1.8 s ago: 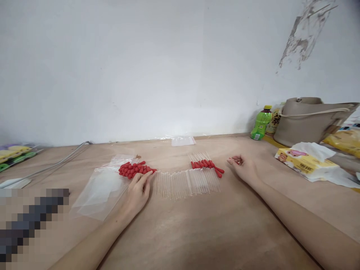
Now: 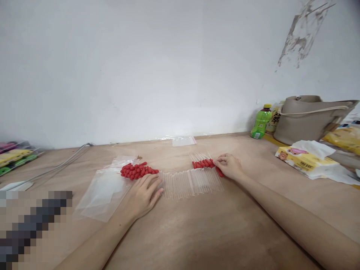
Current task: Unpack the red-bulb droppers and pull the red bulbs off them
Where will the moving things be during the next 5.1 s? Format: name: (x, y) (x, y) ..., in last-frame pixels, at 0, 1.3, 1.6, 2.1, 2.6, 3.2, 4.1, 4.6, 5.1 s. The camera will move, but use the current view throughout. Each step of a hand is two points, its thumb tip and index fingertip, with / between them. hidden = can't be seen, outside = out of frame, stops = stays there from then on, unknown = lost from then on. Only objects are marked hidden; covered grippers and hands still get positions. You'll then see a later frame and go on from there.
clear dropper tube: (209, 158) (182, 201) (183, 203) (154, 173) (158, 183) hidden hidden hidden hidden
red rubber bulb: (214, 163) (190, 203) (191, 203) (227, 156) (225, 161) (223, 166) hidden hidden hidden
clear dropper tube: hidden hidden hidden hidden hidden hidden (207, 157) (214, 153) (200, 157)
red rubber bulb: hidden (210, 163) (210, 163) (210, 163) (210, 163) (210, 163) (210, 163) (219, 161) (209, 163)
left hand: (160, 190)/(163, 181) (181, 203)/(187, 199) (178, 204)/(185, 203) (154, 179)/(157, 171) (157, 180)/(162, 176) (166, 186)/(164, 180) (164, 196)/(161, 174) (160, 189)/(159, 173) (162, 187)/(166, 176)
right hand: (215, 160)/(215, 163) (189, 202)/(185, 200) (191, 204)/(187, 201) (225, 159)/(224, 155) (225, 161)/(224, 161) (223, 161)/(221, 164) (210, 161)/(218, 167) (214, 155)/(220, 160) (211, 167)/(211, 170)

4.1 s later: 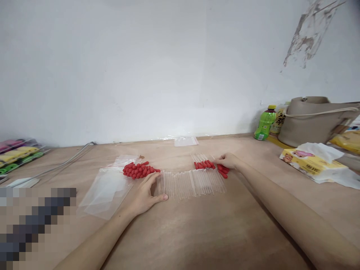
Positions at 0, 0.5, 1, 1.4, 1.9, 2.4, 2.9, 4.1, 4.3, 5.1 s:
clear dropper tube: (209, 157) (217, 154) (202, 157) (188, 199) (189, 204) (176, 195) (155, 176) hidden hidden hidden
red rubber bulb: (212, 164) (222, 162) (211, 163) (197, 201) (196, 205) (211, 190) (242, 159) (223, 166) hidden hidden
left hand: (166, 195)/(163, 174) (162, 189)/(161, 173) (163, 187)/(168, 176) (185, 202)/(190, 196) (183, 208)/(190, 205) (168, 198)/(174, 194) (154, 179)/(156, 178) (159, 183)/(162, 179) stops
right hand: (212, 162)/(220, 168) (216, 156)/(222, 161) (213, 168)/(213, 170) (196, 200)/(196, 200) (197, 206)/(194, 203) (213, 193)/(208, 190) (237, 159)/(237, 158) (228, 157)/(224, 160) (224, 158)/(223, 160) (212, 158)/(214, 165)

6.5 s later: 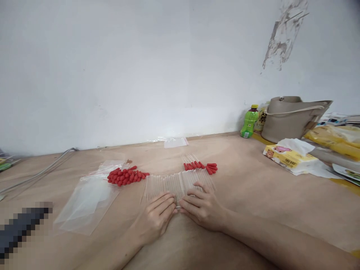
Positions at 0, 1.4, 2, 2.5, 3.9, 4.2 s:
clear dropper tube: (177, 207) (179, 210) (172, 199) (147, 174) hidden hidden
red rubber bulb: (183, 208) hidden (198, 193) (216, 159) (210, 166) hidden
left hand: (175, 209)/(180, 206) (174, 213)/(180, 214) (165, 204)/(171, 201) (140, 182)/(144, 173) (156, 203)/(161, 182) (155, 201)/(157, 180)
right hand: (183, 207)/(181, 204) (193, 214)/(185, 208) (203, 196)/(198, 193) (218, 161)/(215, 157) (213, 164)/(211, 164) (197, 159)/(200, 163)

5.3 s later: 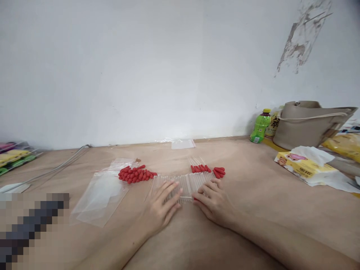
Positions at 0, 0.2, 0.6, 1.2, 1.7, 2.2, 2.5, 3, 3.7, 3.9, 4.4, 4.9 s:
clear dropper tube: (184, 198) (184, 203) (184, 210) (185, 212) (188, 212) (148, 171) (154, 180) hidden hidden hidden hidden hidden
red rubber bulb: (195, 200) (191, 204) (192, 206) (194, 209) (196, 212) (225, 162) (229, 160) (219, 161) (218, 167) hidden hidden hidden
clear dropper tube: hidden hidden hidden hidden hidden hidden hidden hidden (202, 161) (202, 161) (203, 150) (184, 202)
red rubber bulb: hidden hidden hidden hidden hidden (208, 168) (208, 168) (208, 168) (208, 168) (207, 168) (206, 160) (194, 205)
left hand: (175, 202)/(183, 191) (183, 207)/(188, 201) (180, 212)/(186, 209) (180, 214)/(186, 214) (179, 215)/(186, 213) (145, 179)/(149, 170) (150, 183)/(154, 180) (159, 189)/(161, 185) (156, 187)/(158, 182) (156, 187)/(159, 183) (157, 188)/(160, 184) (179, 211)/(185, 202)
right hand: (196, 197)/(193, 196) (191, 205)/(188, 203) (191, 212)/(188, 208) (198, 215)/(190, 212) (205, 217)/(197, 213) (225, 166)/(221, 162) (229, 163)/(230, 158) (221, 161)/(220, 161) (219, 156)/(218, 159) (205, 161)/(211, 161) (200, 151)/(203, 156) (195, 205)/(190, 204)

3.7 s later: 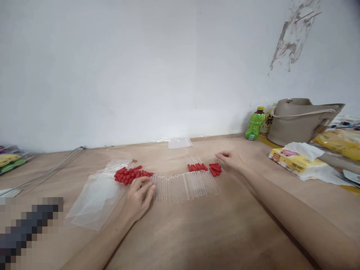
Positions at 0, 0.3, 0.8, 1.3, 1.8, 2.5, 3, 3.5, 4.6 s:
clear dropper tube: (199, 160) (199, 159) (199, 149) (180, 202) (181, 206) (182, 211) (171, 196) (153, 182) hidden
red rubber bulb: (205, 167) (204, 167) (203, 159) (190, 203) (189, 208) (198, 199) (205, 192) (234, 159) (216, 164)
left hand: (152, 187)/(155, 183) (153, 187)/(156, 183) (154, 189)/(157, 184) (176, 211)/(182, 201) (178, 210)/(184, 205) (176, 214)/(181, 213) (163, 202)/(168, 198) (150, 186)/(158, 178) (158, 195)/(165, 191)
right hand: (215, 155)/(215, 157) (201, 160)/(207, 159) (196, 150)/(199, 155) (191, 204)/(187, 203) (188, 206)/(189, 205) (195, 213)/(190, 208) (207, 198)/(202, 194) (230, 159)/(230, 156) (221, 154)/(218, 157)

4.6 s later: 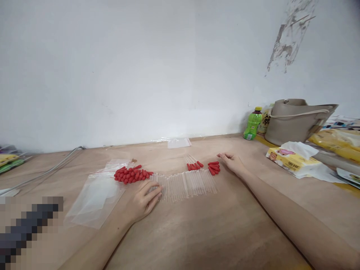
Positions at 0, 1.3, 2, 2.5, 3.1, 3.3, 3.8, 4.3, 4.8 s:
clear dropper tube: (193, 158) (179, 192) (179, 205) (163, 185) (156, 182) hidden hidden hidden hidden
red rubber bulb: (200, 164) (194, 194) (185, 206) (204, 184) (222, 155) (216, 158) (213, 164) hidden hidden
red-bulb dropper: hidden hidden hidden hidden (194, 163) (194, 163) (194, 163) (194, 162) (192, 154)
left hand: (158, 194)/(164, 190) (162, 194)/(165, 183) (176, 207)/(182, 203) (155, 191)/(160, 187) (156, 187)/(162, 184) (162, 193)/(163, 185) (163, 198)/(165, 185) (156, 188)/(157, 179) (157, 188)/(158, 179)
right hand: (219, 154)/(216, 157) (196, 194)/(192, 193) (186, 206)/(183, 204) (205, 187)/(200, 184) (222, 157)/(220, 154) (218, 160)/(217, 155) (219, 160)/(218, 157) (196, 163)/(199, 166) (193, 156)/(195, 159)

